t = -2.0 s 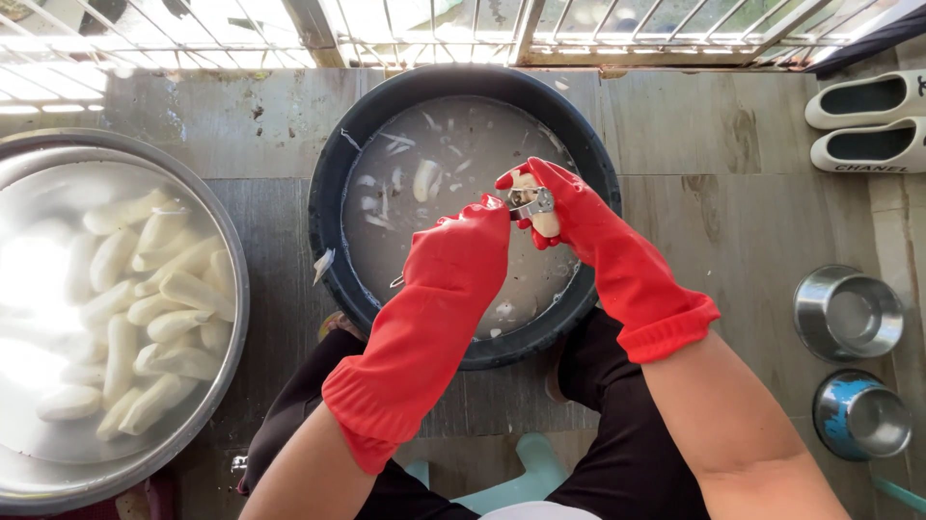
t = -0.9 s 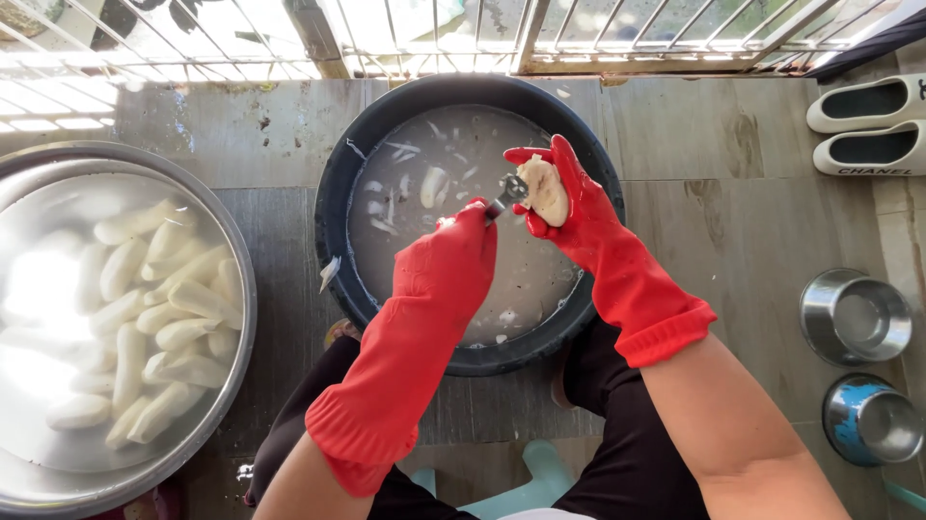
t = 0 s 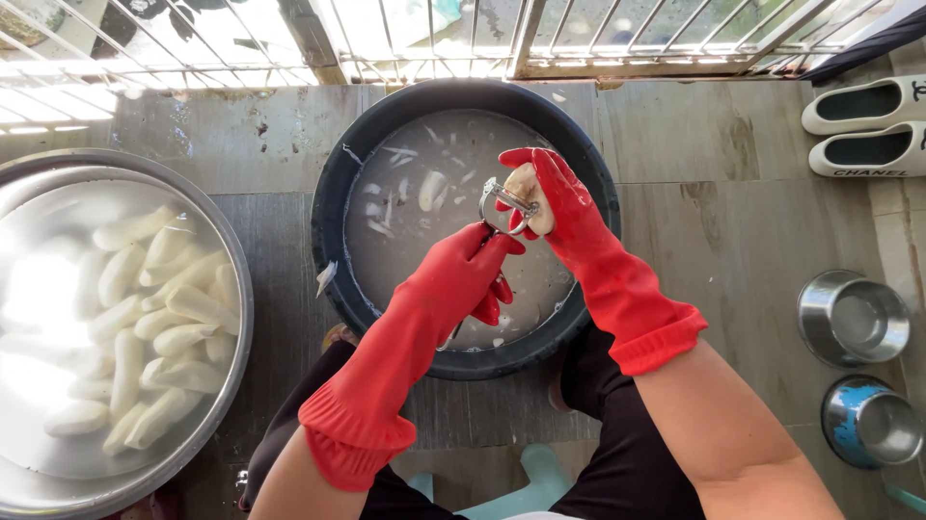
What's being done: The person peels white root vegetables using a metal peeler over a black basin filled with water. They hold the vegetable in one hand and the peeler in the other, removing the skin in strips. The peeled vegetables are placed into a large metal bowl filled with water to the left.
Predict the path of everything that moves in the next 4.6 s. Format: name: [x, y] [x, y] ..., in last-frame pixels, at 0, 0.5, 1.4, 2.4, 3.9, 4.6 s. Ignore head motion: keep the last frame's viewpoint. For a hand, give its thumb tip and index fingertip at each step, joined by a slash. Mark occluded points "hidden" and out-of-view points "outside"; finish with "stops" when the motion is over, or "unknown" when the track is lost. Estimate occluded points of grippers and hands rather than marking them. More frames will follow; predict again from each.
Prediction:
metal Y-shaped peeler: [498, 221] [507, 211] [507, 203] [510, 203] [511, 201] [506, 189]
left hand: [497, 244]/[512, 246] [517, 229]/[536, 230] [518, 224]/[530, 227] [515, 227]/[535, 232] [513, 225]/[513, 245] [509, 218]/[502, 235]
right hand: [522, 196]/[510, 171] [518, 190]/[520, 154] [557, 146]/[532, 136] [531, 178]/[533, 154] [557, 175]/[543, 151] [543, 198]/[533, 175]

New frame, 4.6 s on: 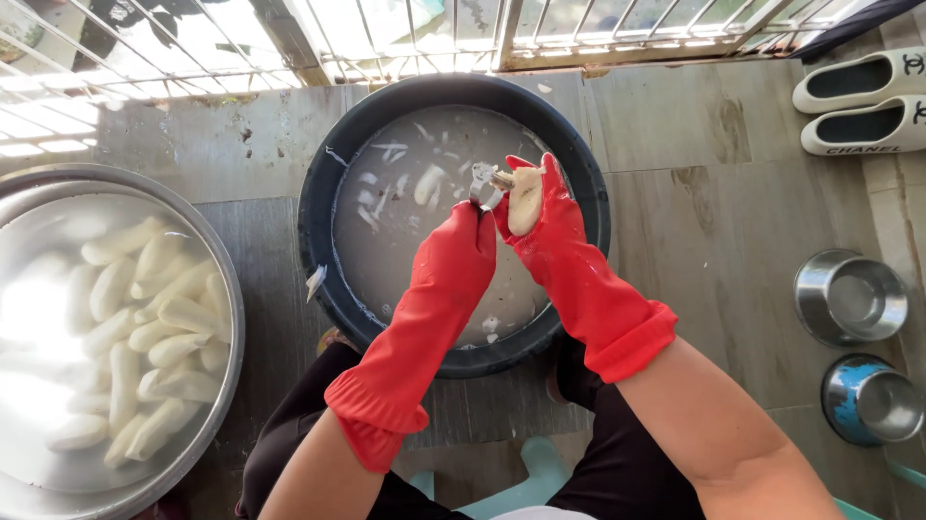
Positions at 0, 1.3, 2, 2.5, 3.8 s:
metal Y-shaped peeler: [485, 189] [426, 301] [416, 240] [419, 249] [412, 203]
short white root vegetable: [525, 199] [510, 277] [461, 257] [442, 261] [458, 236]
left hand: [489, 218]/[484, 236] [436, 315]/[423, 307] [432, 248]/[430, 249] [440, 251]/[438, 256] [433, 218]/[446, 226]
right hand: [524, 196]/[513, 173] [494, 279]/[501, 269] [466, 254]/[465, 239] [469, 255]/[474, 232] [469, 194]/[458, 197]

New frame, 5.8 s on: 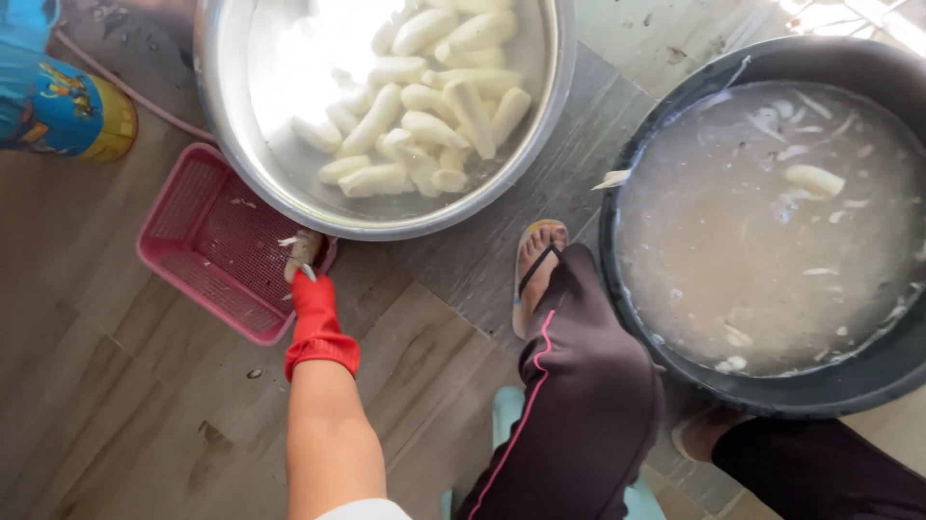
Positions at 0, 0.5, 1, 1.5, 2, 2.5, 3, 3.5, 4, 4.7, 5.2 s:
metal Y-shaped peeler: [307, 269] [319, 278] [389, 286] [407, 320] [406, 310] [880, 169] [478, 358] [438, 277] outside [839, 261] [807, 246]
large white root vegetable: [304, 251] [347, 275] [402, 300] [422, 330] [425, 347] [887, 269] outside outside [809, 291] [736, 306] [787, 275]
pink plastic basket: [231, 243] [309, 287] [330, 298] [354, 332] [388, 350] [388, 350] [394, 333] [336, 251] stops
left hand: [308, 267]/[296, 260] [359, 290]/[326, 279] [417, 307]/[396, 305] [439, 345]/[414, 343] [431, 354]/[433, 331] [880, 263]/[881, 208] [498, 352]/[488, 369] [433, 307]/[437, 297] [912, 277]/[897, 253] [809, 270]/[793, 263] [781, 267]/[767, 249]

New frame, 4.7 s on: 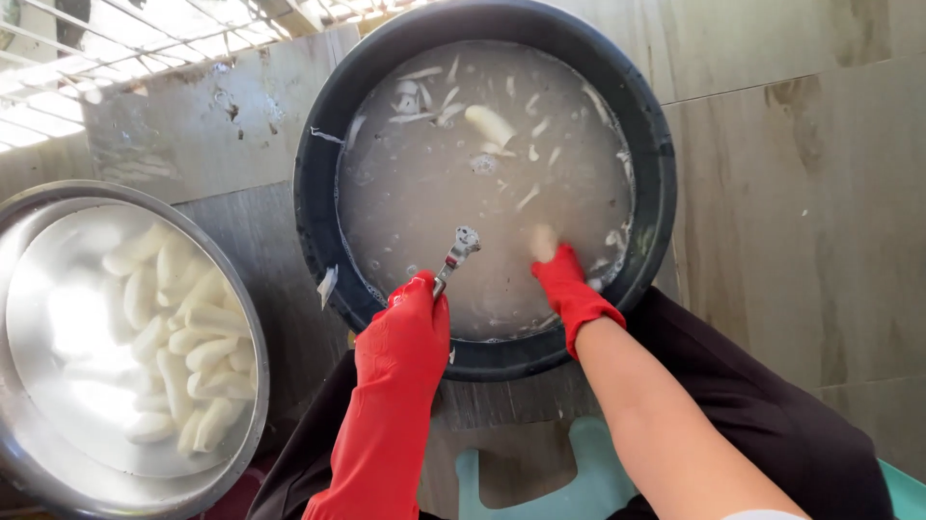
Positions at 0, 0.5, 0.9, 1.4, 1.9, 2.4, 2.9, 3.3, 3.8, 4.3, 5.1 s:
metal Y-shaped peeler: [456, 256] [438, 255] [437, 254] [457, 222] [535, 230] [521, 235] [509, 243] [535, 228] [502, 232] [544, 283] [528, 266]
large white root vegetable: [544, 243] [523, 215] [534, 254] [523, 204] [583, 156] [573, 161] [626, 114] [608, 129] [594, 148] [632, 136] [624, 130]
left hand: [437, 290]/[427, 291] [427, 298]/[416, 285] [431, 299]/[421, 293] [454, 267]/[429, 230] [514, 296]/[506, 239] [503, 302]/[492, 250] [500, 302]/[488, 246] [526, 306]/[508, 233] [495, 308]/[486, 236] [522, 333]/[512, 269] [509, 318]/[496, 259]
right hand: [531, 251]/[546, 252] [530, 204]/[506, 213] [517, 253]/[538, 245] [520, 188]/[513, 177] [478, 187]/[486, 204] [579, 240]/[605, 230] [715, 184]/[740, 151] [774, 135]/[779, 84] [783, 70]/[732, 24] [701, 77]/[610, 73] [650, 151]/[613, 128]

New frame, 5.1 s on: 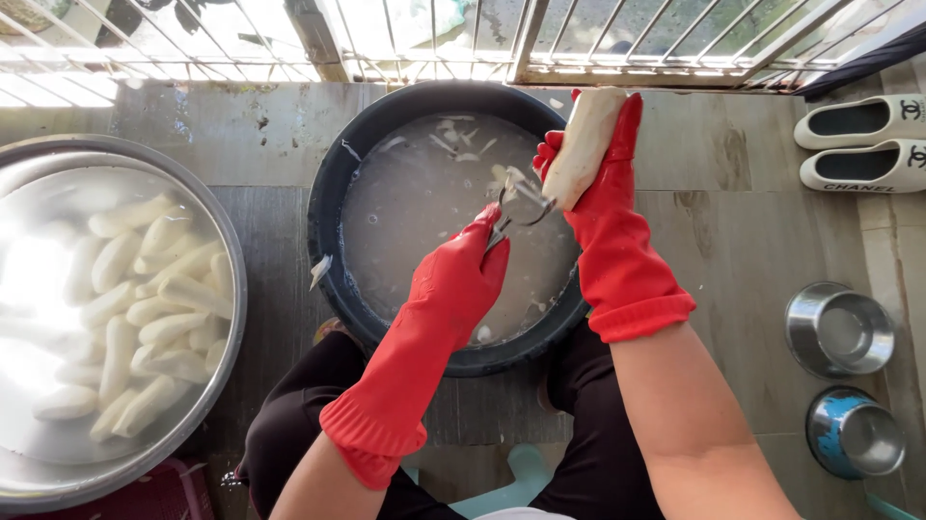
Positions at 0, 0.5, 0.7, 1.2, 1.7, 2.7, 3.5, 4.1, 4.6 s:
metal Y-shaped peeler: [517, 212] [508, 230] [494, 176] [525, 197] [527, 184] [509, 180] [514, 232] [497, 155] [517, 200]
large white root vegetable: [583, 147] [578, 153] [553, 163] [559, 159] [548, 159] [539, 167] [576, 150] [532, 164] [554, 150]
left hand: [499, 245]/[493, 210] [490, 253]/[486, 221] [484, 218]/[482, 190] [512, 234]/[500, 200] [509, 222]/[502, 188] [499, 222]/[491, 189] [493, 261]/[495, 231] [497, 201]/[482, 171] [504, 231]/[498, 202]
right hand: [598, 162]/[576, 147] [618, 136]/[568, 127] [587, 132]/[544, 133] [602, 120]/[557, 112] [579, 126]/[534, 125] [565, 123]/[528, 106] [624, 110]/[570, 96] [561, 132]/[511, 114] [575, 139]/[533, 127]

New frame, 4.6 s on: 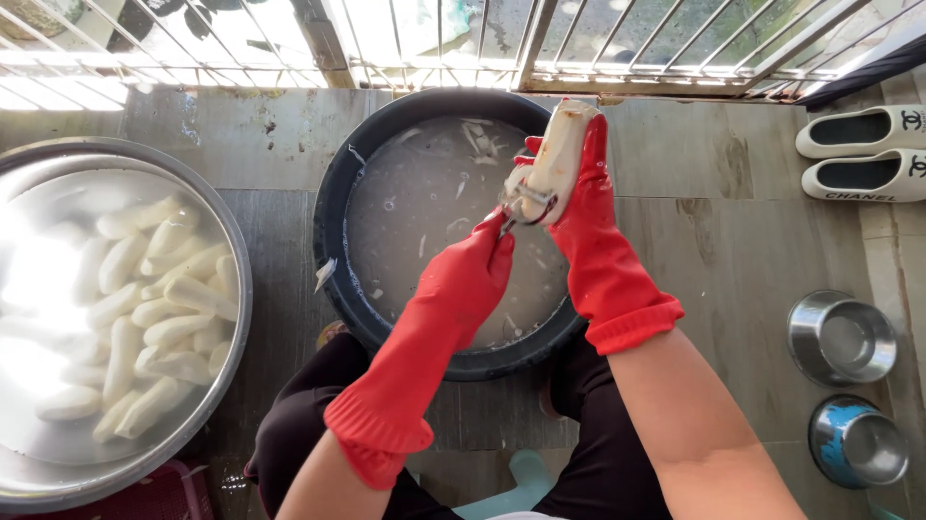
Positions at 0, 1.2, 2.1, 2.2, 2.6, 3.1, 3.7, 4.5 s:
metal Y-shaped peeler: [524, 209] [512, 157] [488, 180] [489, 159] [508, 190] [508, 175] [521, 207] [514, 207]
large white root vegetable: [560, 160] [532, 178] [548, 164] [534, 171] [536, 165] [527, 173] [554, 157] [549, 161]
left hand: [511, 240]/[505, 211] [501, 196]/[487, 156] [479, 216]/[476, 186] [481, 200]/[475, 169] [502, 227]/[487, 195] [500, 213]/[492, 181] [509, 241]/[503, 213] [501, 237]/[495, 210]
right hand: [581, 149]/[539, 137] [547, 150]/[528, 122] [580, 132]/[536, 138] [559, 142]/[520, 140] [559, 135]/[531, 131] [551, 142]/[513, 144] [590, 130]/[556, 129] [571, 142]/[538, 136]

